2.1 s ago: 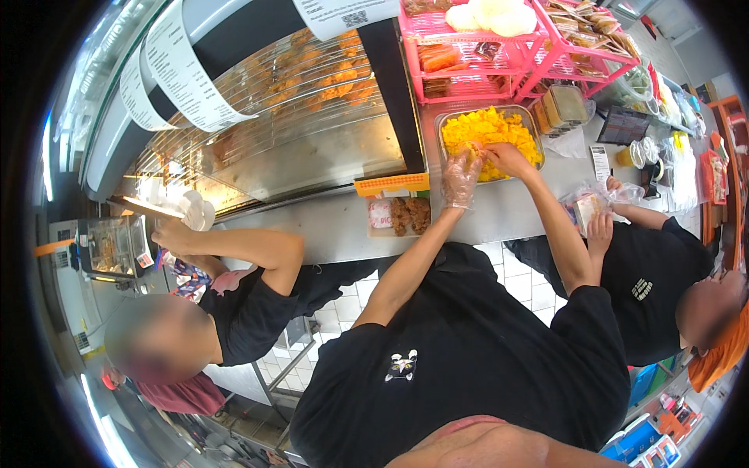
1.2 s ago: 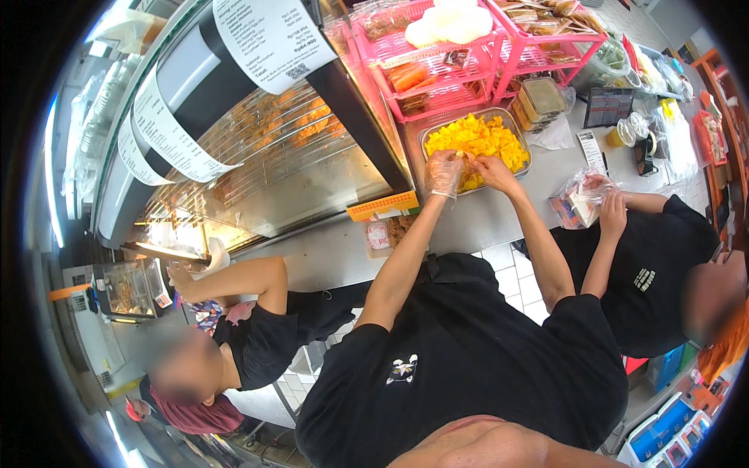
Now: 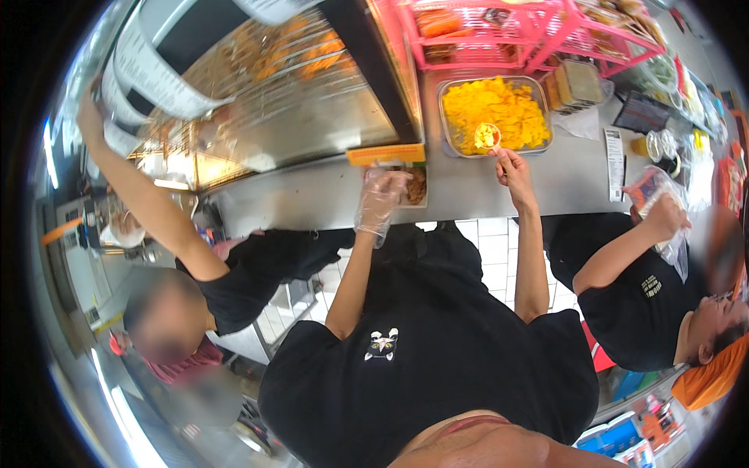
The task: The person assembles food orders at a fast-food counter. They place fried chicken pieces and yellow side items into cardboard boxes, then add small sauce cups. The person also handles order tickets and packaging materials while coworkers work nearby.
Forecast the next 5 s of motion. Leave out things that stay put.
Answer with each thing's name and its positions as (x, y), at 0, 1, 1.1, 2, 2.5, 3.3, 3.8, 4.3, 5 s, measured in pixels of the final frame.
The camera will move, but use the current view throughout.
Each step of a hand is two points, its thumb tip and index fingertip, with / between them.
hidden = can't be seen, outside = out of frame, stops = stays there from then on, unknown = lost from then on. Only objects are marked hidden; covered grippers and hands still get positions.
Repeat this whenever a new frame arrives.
orange cardboard meal box with chicken: (394, 175) (407, 182) (407, 182) (404, 173) (407, 172) (405, 184) (412, 184) (405, 184) (426, 186)
small orange serving scoop: (487, 137) (400, 171) (399, 171) (464, 127) stops
left hand: (405, 178)/(408, 175) (392, 185)/(390, 165) (393, 185)/(390, 165) (389, 176)/(385, 162) (388, 188)/(382, 170) (389, 191)/(385, 184) (414, 185)/(409, 177) (399, 183)/(398, 180) (404, 195)/(393, 186)
right hand: (501, 149)/(489, 155) (418, 190)/(412, 181) (416, 190)/(409, 181) (468, 146)/(480, 134) (444, 188)/(448, 174) (447, 196)/(449, 186) (448, 198)/(450, 187) (446, 198)/(450, 189) (466, 201)/(471, 194)

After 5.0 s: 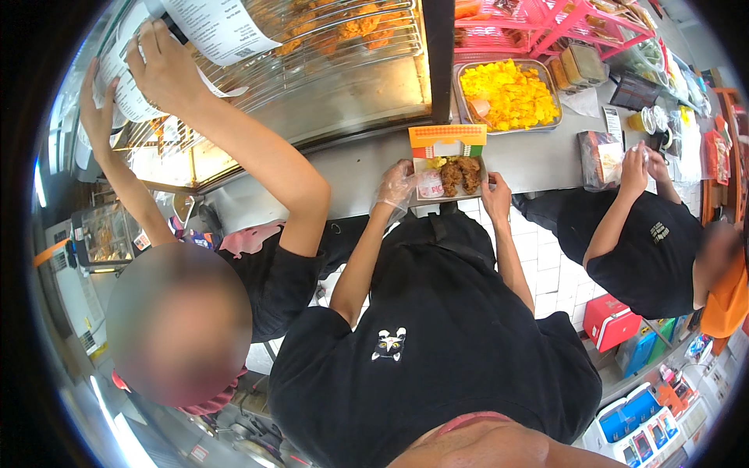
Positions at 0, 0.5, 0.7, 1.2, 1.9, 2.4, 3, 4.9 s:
orange cardboard meal box with chicken: (447, 166) (495, 150) stops
clear packet of green vegetables: hidden hidden hidden hidden hidden hidden (650, 62) (521, 160)
left hand: (424, 177)/(410, 170) (464, 161)/(460, 159) (426, 157)/(429, 164) (388, 168)/(401, 175) (399, 166)/(407, 171) (399, 165)/(406, 169) (396, 169)/(404, 174) (391, 173)/(398, 174)
right hand: (485, 180)/(488, 173) (553, 157)/(553, 157) (569, 117)/(560, 118) (644, 49)/(644, 54) unknown

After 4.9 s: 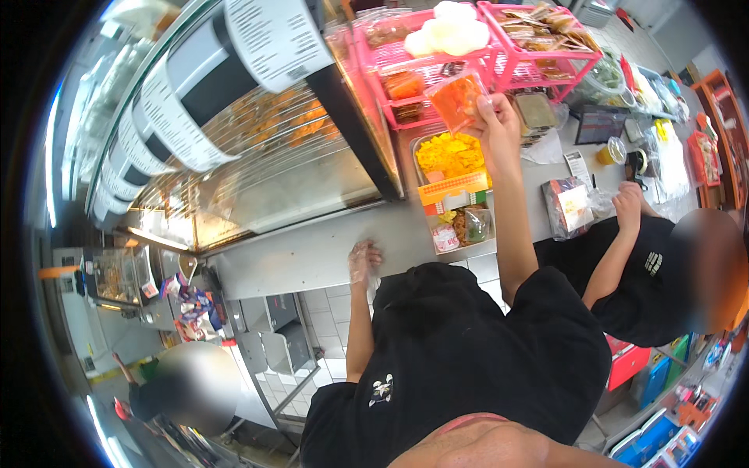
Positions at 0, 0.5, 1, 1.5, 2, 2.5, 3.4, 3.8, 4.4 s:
red sauce packet: (458, 102) (536, 187) (502, 215) stops
long white order ticket: (176, 117) (176, 117) (176, 117) (176, 117) (192, 109) (276, 113) (510, 213) (520, 229) (505, 221)
left hand: (364, 242)/(372, 243) (363, 239)/(371, 239) (371, 236)/(381, 236) (368, 227)/(388, 231) (372, 226)/(390, 232) (373, 230)/(389, 235) (432, 236)/(429, 230) stops
right hand: (476, 95)/(476, 101) (554, 185)/(558, 179) (519, 177)/(523, 173) (233, 139)/(240, 116) (221, 104)/(236, 93) (337, 135)/(346, 131) (531, 228)/(530, 223) (502, 254)/(516, 245) (490, 244)/(512, 234)

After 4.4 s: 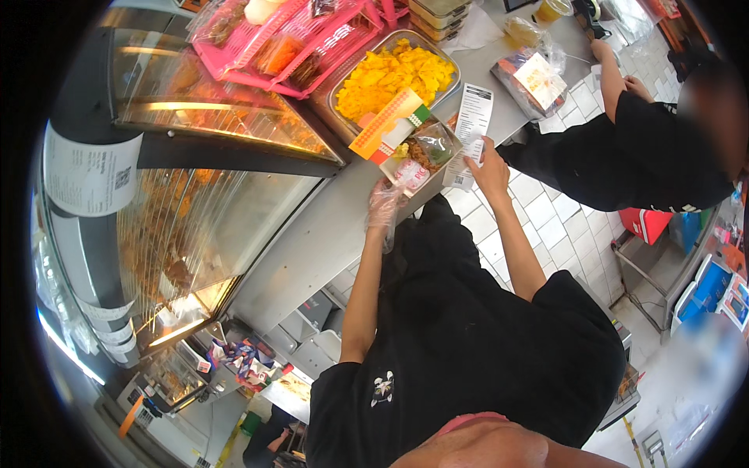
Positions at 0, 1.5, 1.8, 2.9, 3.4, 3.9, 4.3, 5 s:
left hand: (402, 186)/(395, 178) (271, 305)/(278, 276) (266, 293)/(270, 265) (288, 272)/(292, 251) (322, 280)/(323, 257) (342, 271)/(351, 248) (327, 323)/(328, 293) (309, 321)/(310, 299)
right hand: (467, 159)/(485, 139) (309, 323)/(308, 320) (312, 322)/(313, 319) (355, 318)/(356, 306) (370, 320)/(371, 316) (383, 323)/(383, 315) (375, 341)/(374, 329) (345, 348)/(347, 345)

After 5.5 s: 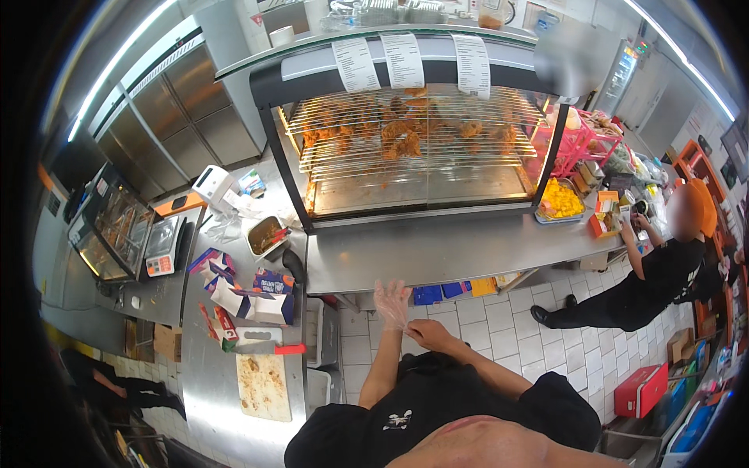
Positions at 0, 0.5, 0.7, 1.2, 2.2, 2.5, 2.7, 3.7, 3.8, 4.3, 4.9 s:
white order ticket: (472, 64) (472, 64) (472, 64) (472, 64) (493, 73) (502, 72) (509, 71) (542, 69) stops
left hand: (377, 289)/(381, 280) (389, 357)/(388, 359) (387, 404)/(383, 400) (395, 350)/(395, 350) (427, 374)/(421, 374) (425, 374)/(420, 378) (402, 351)/(400, 354) (401, 399)/(397, 397) (377, 380)/(376, 377) (343, 363)/(360, 365) (348, 347)/(361, 347)
right hand: (407, 332)/(413, 330) (457, 348)/(458, 349) (462, 348)/(462, 345) (430, 348)/(430, 346) (487, 48)/(493, 37) (522, 53)/(512, 44) unknown

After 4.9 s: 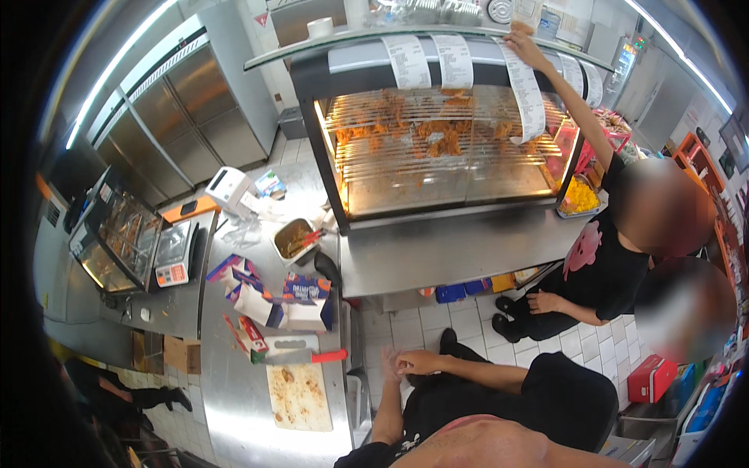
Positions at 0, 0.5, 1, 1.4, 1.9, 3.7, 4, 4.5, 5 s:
short white order ticket: (406, 61) (406, 61) (406, 61) (398, 52) (403, 54) hidden (393, 90) hidden hidden
red and green cardboard box: (243, 336) (243, 336) (243, 336) (243, 336) (243, 336) (243, 336) (243, 336) (239, 336) (397, 368)
left hand: (382, 349)/(392, 349) (369, 377)/(370, 383) (374, 344)/(377, 349) (370, 331)/(372, 337) (370, 333)/(373, 333) (408, 359)/(413, 362) (312, 353)/(304, 357) (252, 344)/(247, 349) (419, 406)/(412, 398)
right hand: (397, 370)/(398, 360) (414, 288)/(415, 283) (410, 285)/(409, 287) (392, 78)/(398, 45) (397, 89)/(400, 54) (359, 116)/(350, 109) (392, 358)/(393, 353) (446, 357)/(448, 353) (463, 383)/(450, 373)

